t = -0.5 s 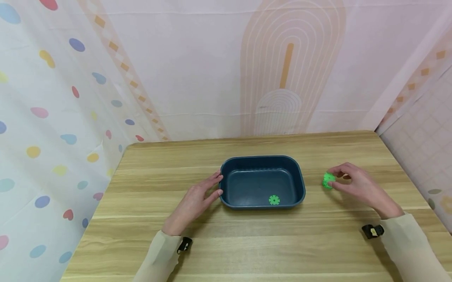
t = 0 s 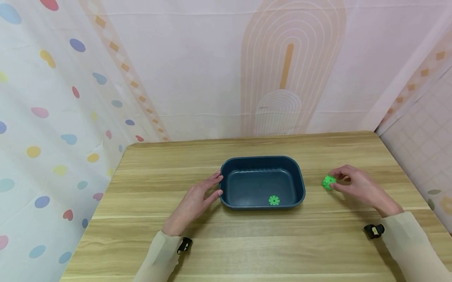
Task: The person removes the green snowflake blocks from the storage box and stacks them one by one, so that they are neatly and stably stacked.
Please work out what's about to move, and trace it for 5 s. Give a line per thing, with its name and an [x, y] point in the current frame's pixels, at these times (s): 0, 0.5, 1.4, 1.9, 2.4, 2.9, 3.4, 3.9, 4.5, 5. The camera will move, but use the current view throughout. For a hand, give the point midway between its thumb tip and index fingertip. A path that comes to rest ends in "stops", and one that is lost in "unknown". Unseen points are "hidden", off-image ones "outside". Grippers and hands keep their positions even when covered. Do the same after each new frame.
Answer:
right hand: [318, 181] [317, 181] [316, 182] [315, 183] [315, 183] [314, 182] [316, 175] [307, 174] [281, 184] [266, 192]

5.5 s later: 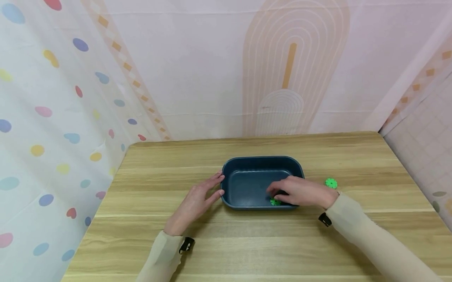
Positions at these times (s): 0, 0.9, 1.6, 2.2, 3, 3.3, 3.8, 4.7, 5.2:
green snowflake block: [275, 201] [265, 196] [265, 196] [265, 196] [262, 193] [261, 192] [260, 191] [262, 188] [268, 187]
right hand: [260, 196] [251, 191] [253, 194] [254, 196] [251, 193] [250, 193] [249, 192] [251, 189] [256, 187]

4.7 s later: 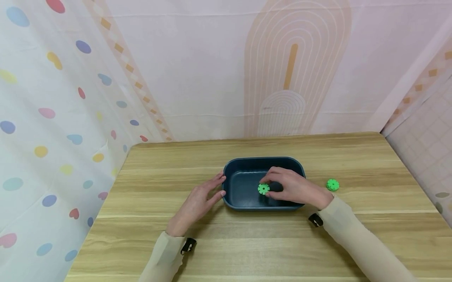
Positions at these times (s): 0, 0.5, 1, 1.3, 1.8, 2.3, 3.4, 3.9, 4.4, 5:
green snowflake block: [263, 189] [269, 187] [277, 185] [284, 183] [295, 181] [308, 180] [328, 181] [333, 181] stops
right hand: [253, 190] [258, 188] [266, 186] [273, 185] [283, 183] [296, 182] [316, 183] [321, 182] stops

